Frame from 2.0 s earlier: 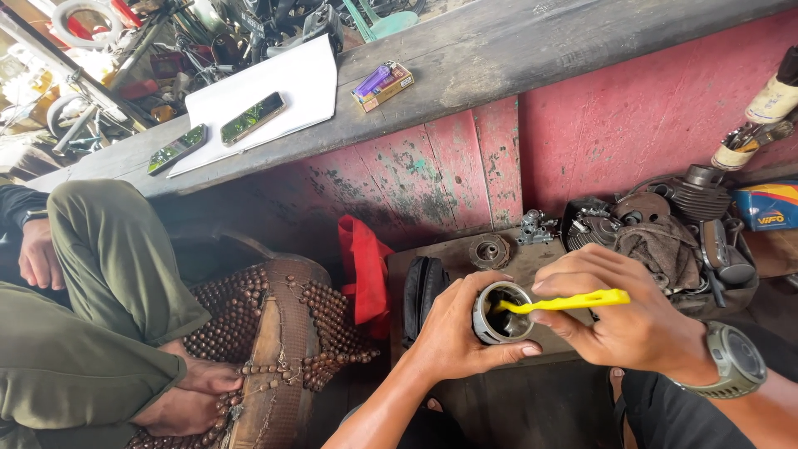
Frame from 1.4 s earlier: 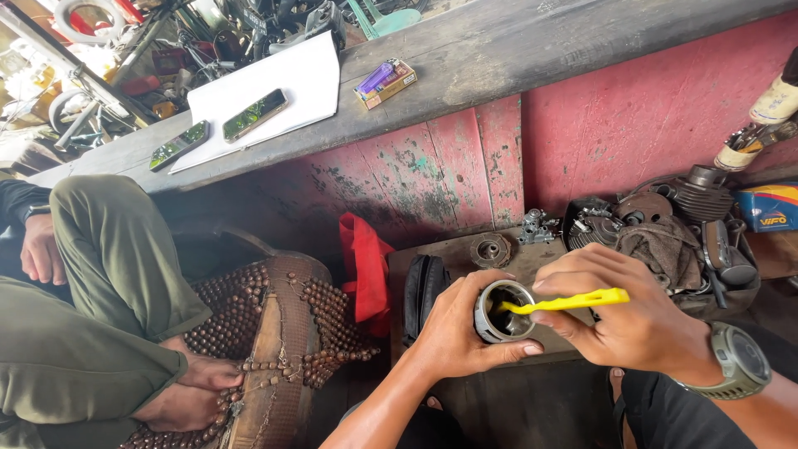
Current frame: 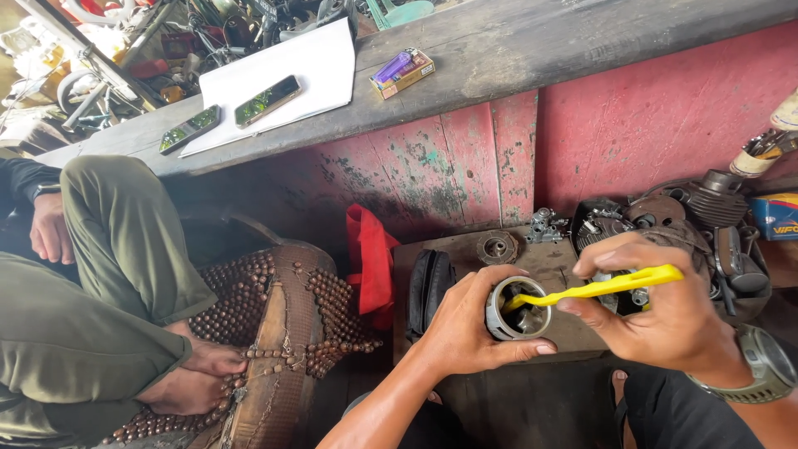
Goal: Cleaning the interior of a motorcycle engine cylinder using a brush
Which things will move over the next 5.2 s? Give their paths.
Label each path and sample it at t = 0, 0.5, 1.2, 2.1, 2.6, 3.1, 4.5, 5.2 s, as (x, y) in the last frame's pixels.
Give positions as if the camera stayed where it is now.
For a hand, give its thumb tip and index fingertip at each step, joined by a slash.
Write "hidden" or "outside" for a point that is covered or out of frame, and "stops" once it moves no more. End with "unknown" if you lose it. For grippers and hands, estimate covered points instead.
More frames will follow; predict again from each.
right hand: (570, 307)/(601, 256) (573, 307)/(608, 257) (558, 312)/(584, 265) (558, 312)/(588, 270) (570, 309)/(602, 265) (558, 311)/(585, 271) (553, 310)/(571, 282) (559, 307)/(579, 282)

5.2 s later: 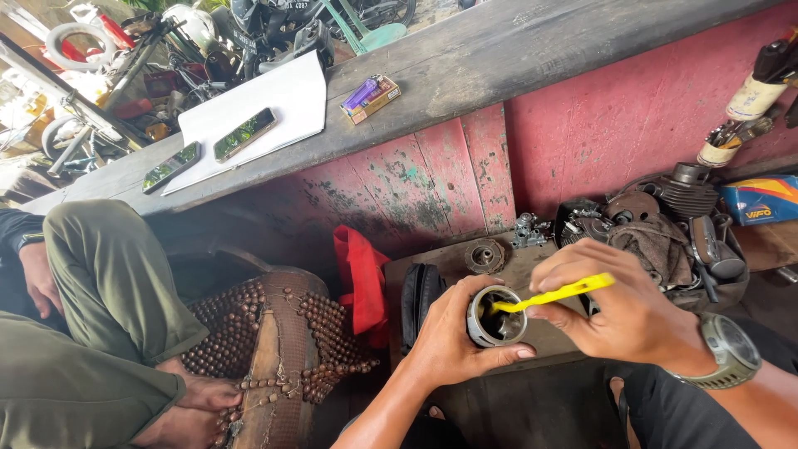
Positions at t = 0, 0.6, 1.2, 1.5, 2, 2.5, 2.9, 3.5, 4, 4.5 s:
silver metal piston: (496, 317) (515, 320) (518, 311) (514, 311) (518, 313) (535, 318) (559, 327) (544, 311) (553, 305) (541, 299)
yellow-handled wire brush: (552, 296) (583, 306) (577, 296) (572, 296) (594, 306) (611, 324) (625, 346) (613, 327) (632, 326) (609, 336)
left hand: (529, 358)/(498, 284) (546, 364)/(520, 288) (548, 353)/(523, 282) (545, 352)/(518, 280) (551, 358)/(522, 282) (564, 361)/(535, 283) (582, 363)/(564, 290) (567, 346)/(544, 276) (577, 339)/(555, 270) (565, 331)/(540, 264)
right hand: (532, 311)/(547, 286) (559, 319)/(569, 298) (552, 312)/(566, 288) (548, 310)/(559, 290) (567, 316)/(583, 297) (584, 327)/(602, 310) (596, 349)/(609, 340) (594, 337)/(593, 322) (607, 331)/(616, 314) (591, 340)/(600, 323)

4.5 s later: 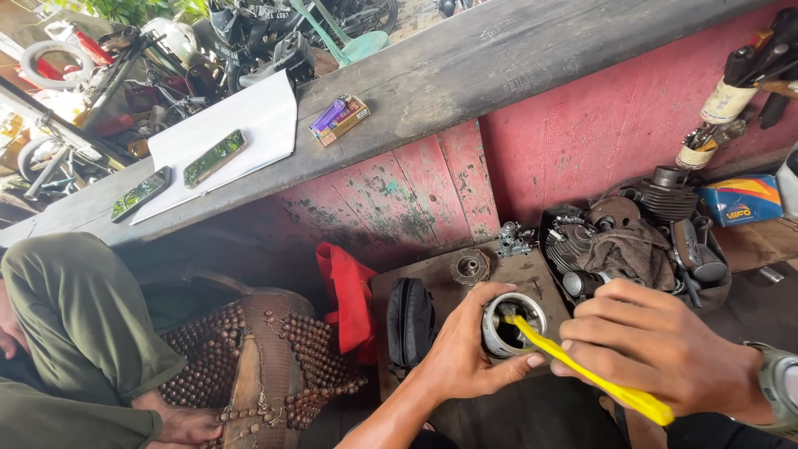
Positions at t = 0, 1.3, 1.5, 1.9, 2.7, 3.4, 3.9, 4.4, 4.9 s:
yellow-handled wire brush: (581, 367) (583, 344) (572, 354) (576, 346) (572, 343) (568, 349) (579, 339) (570, 338) (572, 334)
right hand: (565, 369)/(572, 354) (562, 352)/(566, 333) (551, 358)/(546, 340) (556, 355)/(551, 336) (549, 352)/(544, 336) (543, 356)/(538, 338) (551, 350)/(553, 325) (549, 347)/(545, 328) (549, 344)/(551, 321)

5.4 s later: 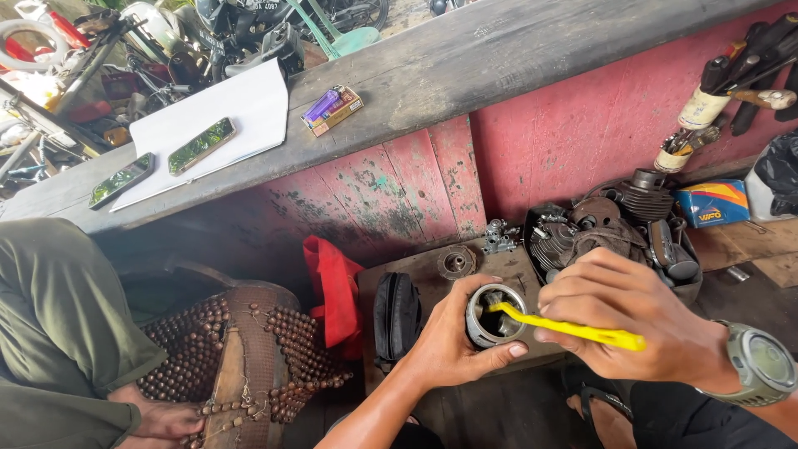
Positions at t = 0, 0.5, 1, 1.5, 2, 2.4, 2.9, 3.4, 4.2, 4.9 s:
silver metal piston: (496, 316) (497, 316) (494, 314) (491, 313) (492, 313) (493, 316) (493, 316) (491, 316) (488, 313) (481, 301)
yellow-handled wire brush: (564, 327) (558, 337) (566, 330) (545, 330) (571, 323) (566, 328) (563, 330) (561, 328) (564, 332) (600, 313)
left hand: (522, 352)/(498, 282) (522, 352)/(498, 283) (520, 349)/(495, 282) (519, 349)/(492, 280) (519, 349)/(493, 280) (520, 352)/(495, 283) (519, 351)/(493, 282) (517, 350)/(491, 282) (513, 349)/(488, 283) (503, 332)/(483, 268)
right hand: (540, 335)/(544, 315) (534, 344)/(530, 325) (540, 336)/(544, 316) (521, 336)/(520, 318) (549, 331)/(551, 310) (542, 336)/(541, 316) (535, 337)/(538, 313) (538, 337)/(540, 316) (540, 334)/(547, 317) (570, 315)/(581, 296)

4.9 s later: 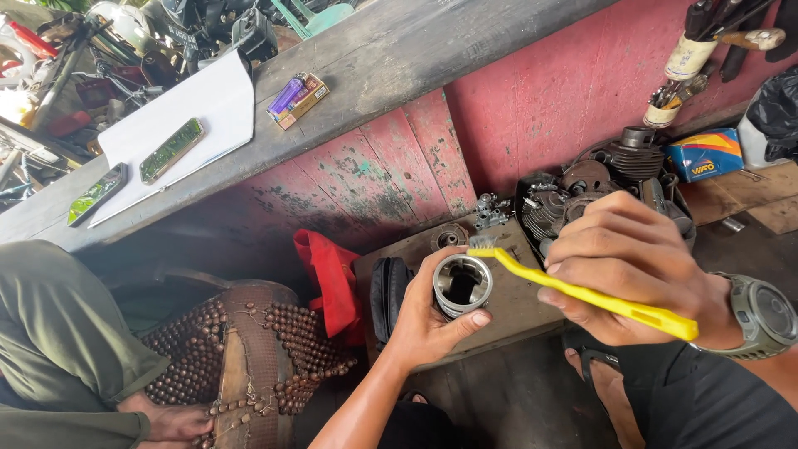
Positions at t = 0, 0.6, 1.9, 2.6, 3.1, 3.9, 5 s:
silver metal piston: (463, 284) (469, 288) (444, 273) (442, 259) (446, 257) (437, 257) (438, 257)
yellow-handled wire brush: (574, 291) (533, 306) (567, 261) (544, 214) (520, 201) (501, 226) (490, 258)
left hand: (486, 314)/(463, 250) (493, 325)/(459, 249) (417, 258)/(458, 248) (464, 276)/(428, 234) (467, 281)/(431, 231) (448, 279)/(429, 230) (474, 288)/(421, 225)
right hand: (545, 295)/(554, 275) (507, 310)/(509, 293) (544, 271)/(543, 259) (550, 241)/(523, 211) (546, 229)/(523, 197) (533, 235)/(500, 211) (511, 263)/(499, 255)

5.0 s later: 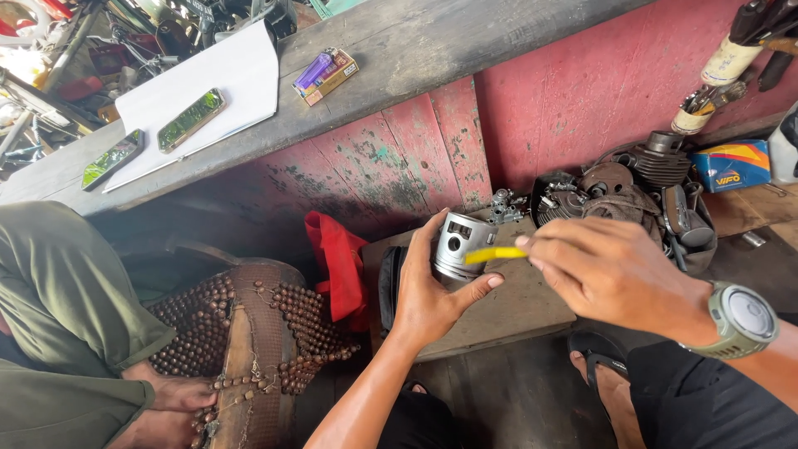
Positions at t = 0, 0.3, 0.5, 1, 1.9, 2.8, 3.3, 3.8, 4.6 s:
yellow-handled wire brush: (517, 252) (514, 262) (528, 229) (524, 243) (511, 268) (525, 235) (516, 262) (517, 258) (526, 243)
left hand: (498, 281)/(446, 214) (496, 280)/(441, 215) (497, 276)/(441, 211) (488, 275)/(438, 208) (484, 278)/(436, 208) (490, 274)/(433, 203) (493, 275)/(440, 207) (499, 280)/(447, 209) (496, 283)/(450, 210)
right hand: (540, 259)/(528, 250) (536, 267)/(520, 256) (556, 232)/(543, 223) (546, 249)/(537, 237) (533, 275)/(514, 263) (554, 237)/(537, 229) (537, 266)/(522, 259) (538, 264)/(524, 253) (550, 245)/(535, 235)

